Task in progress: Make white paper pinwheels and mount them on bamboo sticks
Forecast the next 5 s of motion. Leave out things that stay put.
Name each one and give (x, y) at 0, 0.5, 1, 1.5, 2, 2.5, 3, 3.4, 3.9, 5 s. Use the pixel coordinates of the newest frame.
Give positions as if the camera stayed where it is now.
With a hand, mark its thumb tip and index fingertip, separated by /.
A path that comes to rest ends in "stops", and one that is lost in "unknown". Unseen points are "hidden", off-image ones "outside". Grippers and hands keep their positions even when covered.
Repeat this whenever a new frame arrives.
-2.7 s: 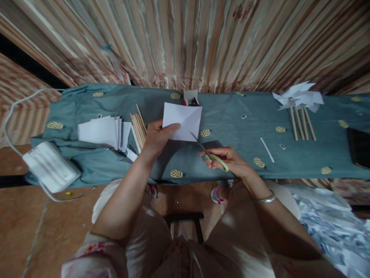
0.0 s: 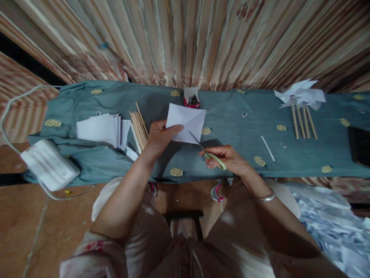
white paper square: (186, 124) (185, 123) (188, 126) (188, 126) (189, 126) (187, 124) (187, 127) (196, 140) (193, 118) (177, 112)
green-handled scissors: (207, 152) (207, 152) (207, 152) (207, 152) (207, 153) (206, 154) (231, 128) (216, 128) (219, 120) (202, 142)
left hand: (186, 127)/(182, 125) (185, 128)/(182, 125) (187, 129)/(184, 127) (187, 129)/(184, 129) (187, 130)/(184, 129) (185, 128)/(182, 126) (185, 130)/(183, 129) (192, 140)/(189, 141) (204, 138)/(201, 131) (176, 116)/(175, 127)
right hand: (205, 164)/(199, 156) (204, 163)/(198, 156) (204, 163)/(198, 155) (204, 162)/(198, 156) (204, 162)/(198, 156) (203, 164)/(198, 158) (219, 137)/(220, 128) (205, 139)/(209, 127) (204, 125)/(211, 119) (194, 144)/(193, 144)

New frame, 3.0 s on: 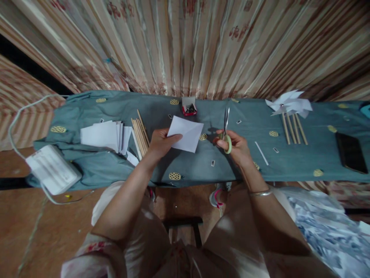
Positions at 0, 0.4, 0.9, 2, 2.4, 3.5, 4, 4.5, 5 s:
white paper square: (185, 134) (194, 146) (191, 125) (176, 120) (177, 124) (181, 125) (181, 124) (183, 126) (185, 127)
green-handled scissors: (225, 134) (212, 134) (214, 127) (199, 148) (195, 160) (196, 157) stops
left hand: (183, 136)/(181, 135) (190, 146)/(187, 147) (200, 143)/(198, 137) (175, 123)/(174, 133) (178, 128)/(176, 130) (181, 132)/(178, 128) (181, 132)/(178, 128) (182, 133)/(180, 129) (184, 135)/(182, 130)
right hand: (215, 143)/(215, 134) (201, 144)/(205, 133) (201, 132)/(207, 126) (191, 149)/(191, 149) (189, 167)/(189, 166) (190, 162)/(190, 163) (189, 163)/(190, 162) stops

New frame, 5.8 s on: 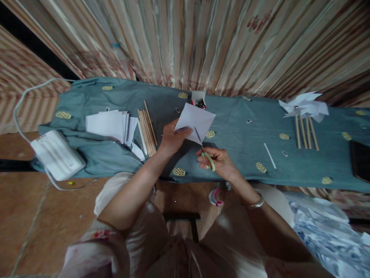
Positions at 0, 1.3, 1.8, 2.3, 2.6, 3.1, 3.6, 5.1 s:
white paper square: (195, 123) (195, 122) (182, 115) (207, 138) (208, 138) (210, 134) (212, 130) (180, 111)
green-handled scissors: (205, 152) (204, 152) (212, 152) (238, 123) (232, 120) (237, 120) (239, 118) (206, 146)
left hand: (194, 130)/(191, 124) (193, 130)/(189, 123) (185, 122)/(179, 117) (200, 141)/(203, 132) (203, 142)/(203, 132) (204, 142)/(202, 144) (199, 139)/(199, 144) (172, 108)/(179, 111)
right hand: (196, 160)/(197, 156) (194, 162)/(197, 156) (205, 158)/(204, 154) (224, 128)/(222, 123) (214, 125)/(219, 122) (219, 122)/(223, 120) (222, 122)/(228, 118) (205, 148)/(195, 148)

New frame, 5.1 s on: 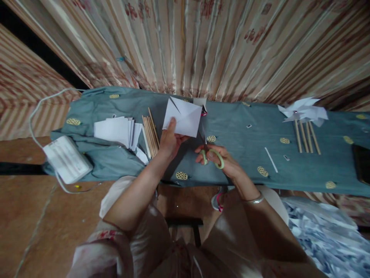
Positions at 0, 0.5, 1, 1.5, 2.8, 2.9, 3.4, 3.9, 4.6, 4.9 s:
white paper square: (183, 117) (186, 120) (186, 120) (186, 121) (187, 122) stops
left hand: (175, 115)/(181, 117) (178, 117)/(184, 118) (178, 119)/(184, 119) (179, 118)/(184, 120) (180, 122)/(185, 124) (180, 122)/(185, 124) (181, 124)/(187, 125) stops
right hand: (207, 152)/(198, 152) (201, 160)/(198, 161) (200, 159)/(198, 161) (198, 160)/(198, 160) (197, 160)/(197, 158) stops

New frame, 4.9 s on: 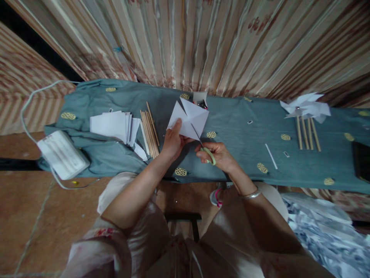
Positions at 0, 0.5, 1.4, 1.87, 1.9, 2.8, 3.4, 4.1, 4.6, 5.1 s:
white paper square: (188, 120) (187, 118) (201, 137) (204, 135) (205, 133) (197, 125) (184, 113) (188, 117) stops
green-handled scissors: (203, 148) (204, 149) (233, 134) (225, 134) (226, 134) (217, 137) (207, 150) stops
left hand: (181, 119)/(188, 120) (180, 116)/(182, 118) (197, 130)/(196, 132) (192, 121)/(202, 130) (191, 120)/(203, 130) (193, 126)/(194, 131) (182, 115)/(188, 117) (186, 120)/(193, 121) stops
right hand: (194, 155)/(197, 154) (197, 157)/(197, 156) (220, 137)/(218, 134) (210, 142)/(212, 137) (210, 141)/(213, 136) (201, 140)/(205, 137) (201, 156)/(200, 158) (200, 155)/(200, 157) (200, 155)/(200, 156) (197, 157)/(199, 156)

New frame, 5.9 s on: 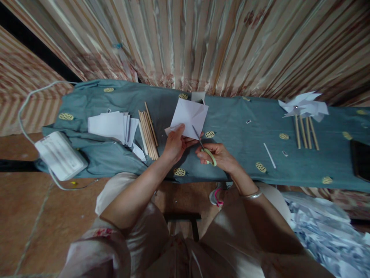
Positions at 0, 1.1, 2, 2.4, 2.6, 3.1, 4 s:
white paper square: (189, 119) (190, 120) (190, 121) (190, 121) (187, 119) (189, 124) (204, 142)
green-handled scissors: (204, 148) (204, 148) (203, 148) (203, 148) (205, 151) (226, 149) (233, 145)
left hand: (184, 126)/(194, 126) (185, 127)/(194, 128) (184, 127)/(194, 125) (184, 126)/(194, 125) (184, 122)/(190, 120) (185, 127)/(190, 126) (204, 155)/(214, 162)
right hand: (195, 157)/(198, 156) (194, 157)/(198, 156) (193, 155)/(199, 156) (193, 157)/(199, 156) (195, 162)/(199, 158) (221, 156)/(227, 146) (235, 149)/(238, 143)

